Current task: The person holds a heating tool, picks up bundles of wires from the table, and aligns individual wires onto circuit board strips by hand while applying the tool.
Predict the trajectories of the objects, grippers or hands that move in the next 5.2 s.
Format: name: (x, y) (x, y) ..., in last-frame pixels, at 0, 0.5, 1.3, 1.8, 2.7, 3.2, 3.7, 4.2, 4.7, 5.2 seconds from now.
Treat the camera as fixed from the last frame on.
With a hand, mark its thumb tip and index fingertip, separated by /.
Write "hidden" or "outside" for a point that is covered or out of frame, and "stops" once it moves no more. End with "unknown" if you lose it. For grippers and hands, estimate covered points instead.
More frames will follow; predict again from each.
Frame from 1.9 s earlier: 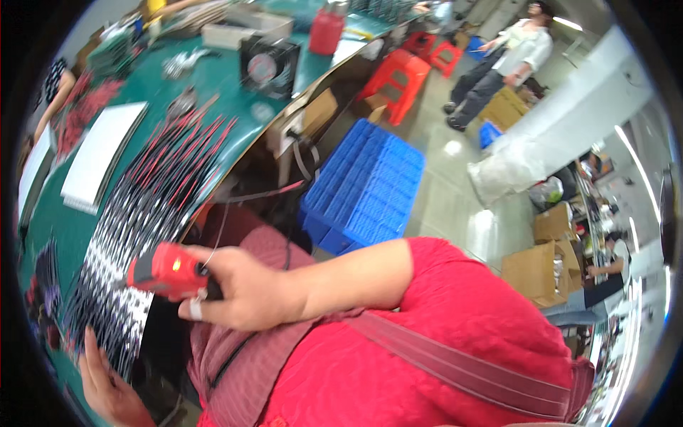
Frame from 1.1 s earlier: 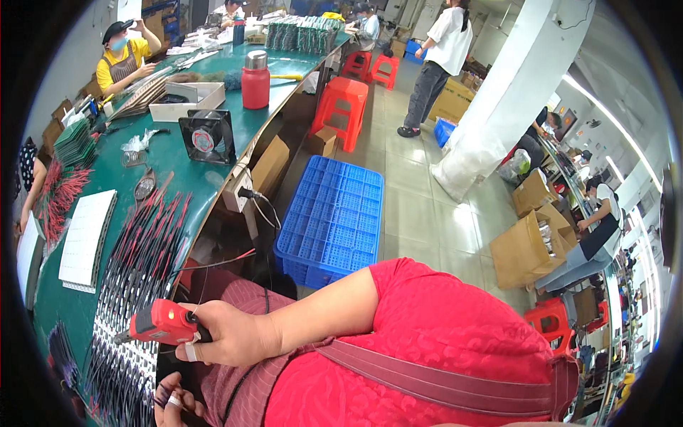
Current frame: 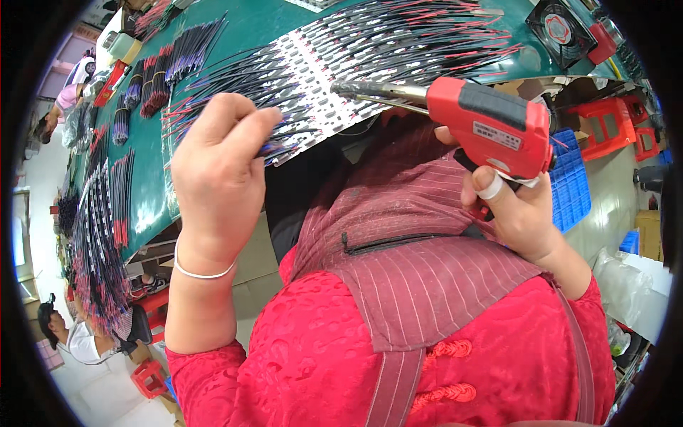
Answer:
red and black soldering gun: (491, 126) (478, 131) (463, 121) (450, 120) (445, 129) (474, 129) (478, 138) (468, 143) (459, 144) (455, 146)
small bunch of black wires with purple tips: (269, 147) (297, 152) (296, 148) (290, 131) (298, 134) (291, 135) (284, 145) (300, 154) (293, 148) (295, 150)
left hand: (250, 136)/(275, 114) (291, 134)/(306, 118) (289, 134)/(306, 115) (275, 132)/(305, 108) (283, 127)/(305, 110) (276, 135)/(306, 108) (267, 139)/(301, 109) (293, 137)/(310, 119) (290, 131)/(307, 118) (282, 137)/(311, 118)
right hand: (475, 170)/(466, 135) (467, 181)/(458, 158) (453, 173)/(444, 136) (439, 174)/(434, 136) (433, 187)/(428, 147) (456, 178)/(451, 139) (459, 189)/(452, 149) (451, 196)/(446, 155) (446, 195)/(444, 158) (442, 198)/(440, 156)

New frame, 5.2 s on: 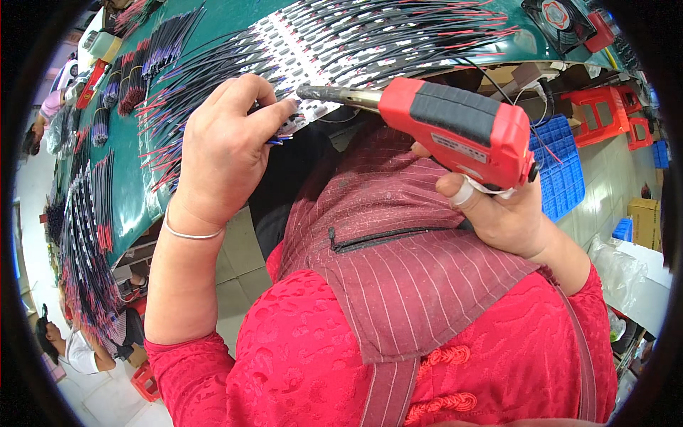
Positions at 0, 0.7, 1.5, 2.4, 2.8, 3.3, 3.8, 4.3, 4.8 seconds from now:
red and black soldering gun: (452, 129) (446, 132) (466, 128) (458, 129) (458, 127) (470, 125) (453, 128) (443, 130) (464, 126)
left hand: (259, 125)/(290, 103) (263, 127)/(288, 106) (267, 127)/(292, 105) (262, 124)/(291, 104) (273, 123)/(291, 106) (270, 124)/(292, 104) (260, 126)/(288, 104) stops
right hand: (438, 187)/(436, 141) (435, 188)/(436, 144) (446, 187)/(440, 147) (444, 188)/(438, 156) (443, 185)/(435, 153) (450, 184)/(442, 149) (440, 186)/(436, 148) (432, 188)/(432, 145) (447, 182)/(443, 146)

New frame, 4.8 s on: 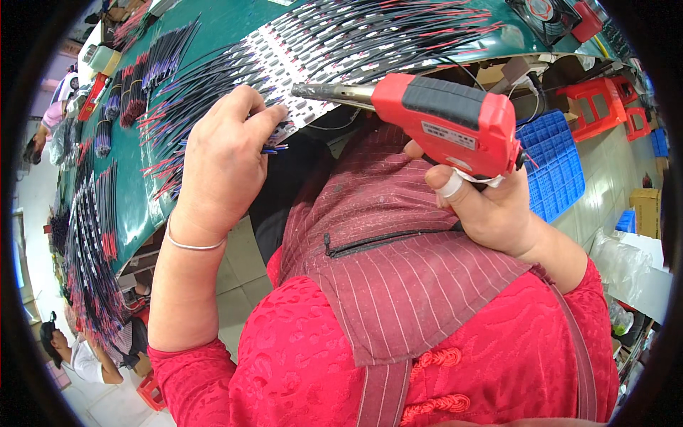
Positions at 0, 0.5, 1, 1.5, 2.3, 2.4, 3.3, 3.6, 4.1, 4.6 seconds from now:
red and black soldering gun: (444, 122) (443, 123) (448, 121) (460, 119) (471, 139) (470, 138) (465, 143) (460, 145) (444, 142) (440, 147)
small bunch of black wires with purple tips: (268, 149) (259, 155) (232, 147) (261, 159) (280, 157) (279, 156) (281, 155) (280, 155) (272, 147) (265, 144)
left hand: (256, 133)/(279, 112) (247, 140)/(275, 110) (228, 128)/(236, 87) (252, 145)/(280, 103) (265, 146)/(289, 122) (265, 146)/(290, 124) (264, 148)/(290, 126) (272, 141)/(283, 133) (257, 141)/(283, 128) (251, 141)/(280, 124)
right hand: (431, 177)/(424, 142) (429, 180)/(422, 145) (432, 179)/(422, 140) (444, 174)/(433, 138) (452, 197)/(443, 147) (453, 197)/(444, 146) (448, 206)/(441, 149) (445, 203)/(438, 158) (431, 196)/(427, 153) (429, 199)/(426, 167)

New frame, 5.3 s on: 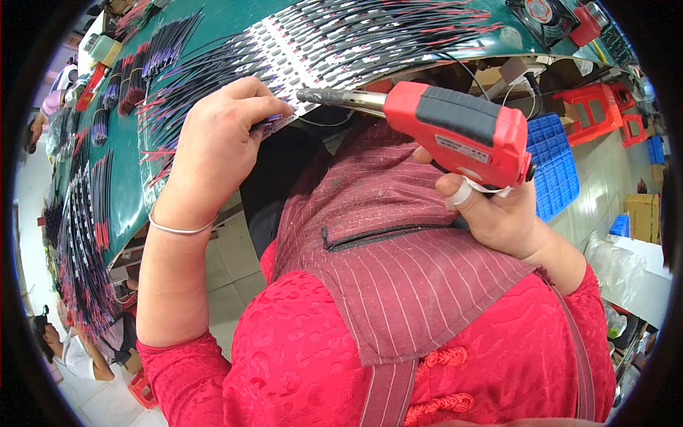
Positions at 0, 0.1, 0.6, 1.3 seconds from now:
red and black soldering gun: (457, 131) (456, 133) (444, 130) (443, 132)

